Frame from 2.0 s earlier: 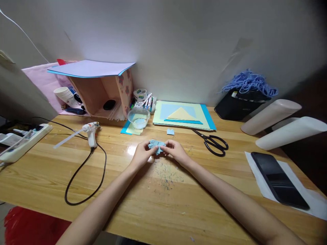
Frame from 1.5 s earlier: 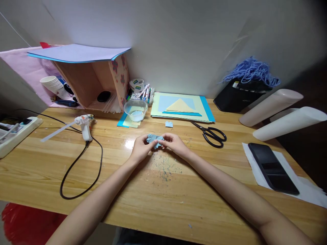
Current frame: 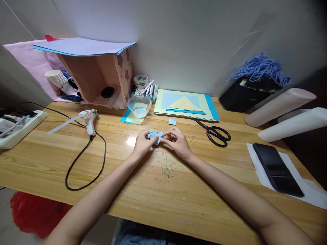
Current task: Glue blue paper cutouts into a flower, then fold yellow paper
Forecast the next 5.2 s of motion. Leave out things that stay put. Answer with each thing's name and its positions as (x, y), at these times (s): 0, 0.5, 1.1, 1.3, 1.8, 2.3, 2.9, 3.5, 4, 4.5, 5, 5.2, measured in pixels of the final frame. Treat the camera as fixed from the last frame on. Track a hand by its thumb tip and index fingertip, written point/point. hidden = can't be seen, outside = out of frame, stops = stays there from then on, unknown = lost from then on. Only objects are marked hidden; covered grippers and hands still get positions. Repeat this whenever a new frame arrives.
light blue paper flower: (155, 136) (156, 137) (157, 136) (157, 136) (157, 136) (156, 136) (156, 136) (156, 135) (158, 139) (164, 148) (166, 153) (165, 151)
left hand: (159, 136)/(156, 138) (161, 138)/(158, 139) (161, 137)/(158, 138) (160, 137)/(157, 138) (161, 137)/(158, 138) (161, 137)/(158, 138) (160, 137)/(157, 138) (161, 137)/(158, 138) (163, 140)/(160, 139) (168, 152)/(164, 150) (170, 158)/(167, 153) (169, 156)/(165, 153)
right hand: (162, 140)/(162, 138) (163, 139)/(164, 140) (166, 137)/(165, 138) (166, 136)/(165, 138) (165, 138)/(163, 139) (164, 138)/(163, 139) (164, 138)/(163, 138) (165, 137)/(165, 138) (171, 131)/(168, 131) (169, 132)/(168, 133) (142, 138)/(143, 140) (144, 133)/(144, 131)

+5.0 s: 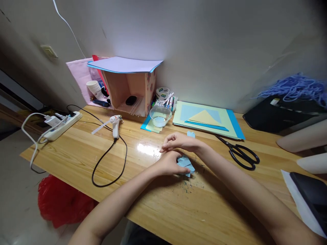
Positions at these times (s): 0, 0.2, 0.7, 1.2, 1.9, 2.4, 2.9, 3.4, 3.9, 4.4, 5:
light blue paper flower: (186, 165) (185, 162) (180, 153) (181, 153) (176, 149) (173, 146) (172, 145) stops
left hand: (190, 171)/(186, 165) (190, 169)/(185, 165) (185, 158)/(178, 156) (186, 157)/(179, 155) (181, 153)/(176, 151) (178, 150)/(174, 148) (176, 148)/(172, 147) (176, 148)/(172, 147) (176, 148)/(172, 147) (175, 147)/(171, 147) (175, 147)/(177, 144)
right hand: (166, 146)/(165, 148) (167, 142)/(167, 140) (188, 136)/(184, 136) (185, 135)/(184, 133) (159, 105)/(161, 110) (159, 116)/(161, 116) (161, 114)/(157, 115) (162, 113)/(158, 114) (160, 113)/(159, 115) (165, 109)/(164, 115) (192, 134)/(193, 130)

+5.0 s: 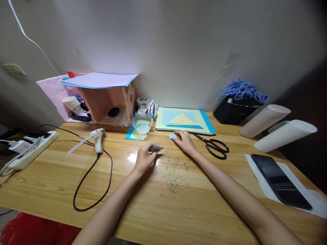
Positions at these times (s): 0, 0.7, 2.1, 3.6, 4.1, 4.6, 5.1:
light blue paper flower: (155, 148) (161, 156) (158, 159) (160, 154) stops
left hand: (159, 152)/(160, 149) (161, 155)/(158, 150) (152, 144)/(151, 144) (163, 154)/(160, 147) (160, 155)/(160, 147) stops
right hand: (173, 137)/(174, 133) (175, 140)/(175, 130) (162, 157)/(161, 150) (163, 153)/(162, 149) (164, 149)/(164, 152) (164, 151)/(164, 155) (166, 146)/(167, 148)

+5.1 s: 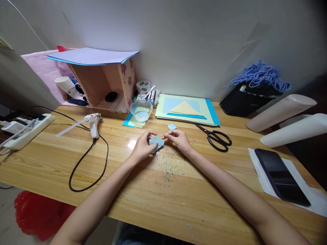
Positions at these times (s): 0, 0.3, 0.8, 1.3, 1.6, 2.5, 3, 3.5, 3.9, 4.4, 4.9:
light blue paper flower: (156, 143) (154, 140) (143, 132) (144, 132) (145, 133) (148, 135) (151, 136) (152, 136) (152, 136) (155, 138) (156, 139)
small light blue paper cutout: (172, 127) (172, 127) (172, 127) (172, 127) (172, 127) (172, 127) (171, 127) (166, 137) (166, 132) (160, 133) (159, 134)
left hand: (157, 143)/(156, 135) (154, 139)/(152, 132) (144, 130)/(140, 126) (145, 131)/(141, 126) (146, 132)/(142, 127) (149, 133)/(149, 130) (153, 134)/(153, 134) (153, 134)/(153, 135) (153, 133)/(153, 135) (154, 134)/(154, 135) (157, 136)/(156, 137)
right hand: (164, 135)/(164, 137) (167, 131)/(166, 133) (165, 136)/(165, 136) (164, 137)/(166, 138) (163, 139)/(164, 139) (150, 100)/(150, 101) (171, 129)/(170, 123) (167, 139)/(165, 133) (165, 135)/(166, 133) (159, 133)/(164, 135) (160, 132)/(164, 136)

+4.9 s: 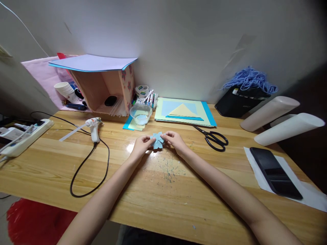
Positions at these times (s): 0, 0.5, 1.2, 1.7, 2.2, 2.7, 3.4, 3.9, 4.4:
left hand: (158, 138)/(156, 139) (158, 138)/(155, 140) (160, 140)/(155, 139) (156, 138)/(154, 137) (156, 138)/(156, 136) (157, 140)/(158, 138) (158, 141)/(160, 139) (157, 138)/(153, 133) (158, 141)/(154, 133)
right hand: (160, 135)/(164, 138) (160, 136)/(164, 139) (160, 139)/(161, 141) (159, 144)/(161, 140) stops

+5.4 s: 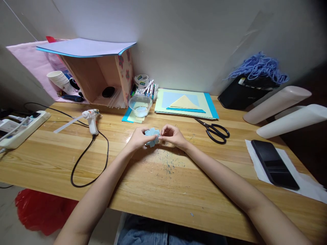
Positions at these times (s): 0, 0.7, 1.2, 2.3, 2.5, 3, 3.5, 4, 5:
left hand: (159, 136)/(155, 137) (159, 137)/(157, 137) (158, 134)/(158, 134) (158, 131)/(158, 134) (158, 132)/(158, 134) (159, 133)/(156, 129) (161, 136)/(155, 128) (159, 135)/(153, 128) (158, 134)/(152, 127)
right hand: (160, 139)/(163, 135) (160, 134)/(164, 131) (160, 133)/(161, 134) (158, 132)/(164, 134) (159, 132)/(164, 135) (158, 134)/(161, 137) (160, 128)/(161, 131) (162, 129)/(165, 131) (160, 132)/(164, 133)

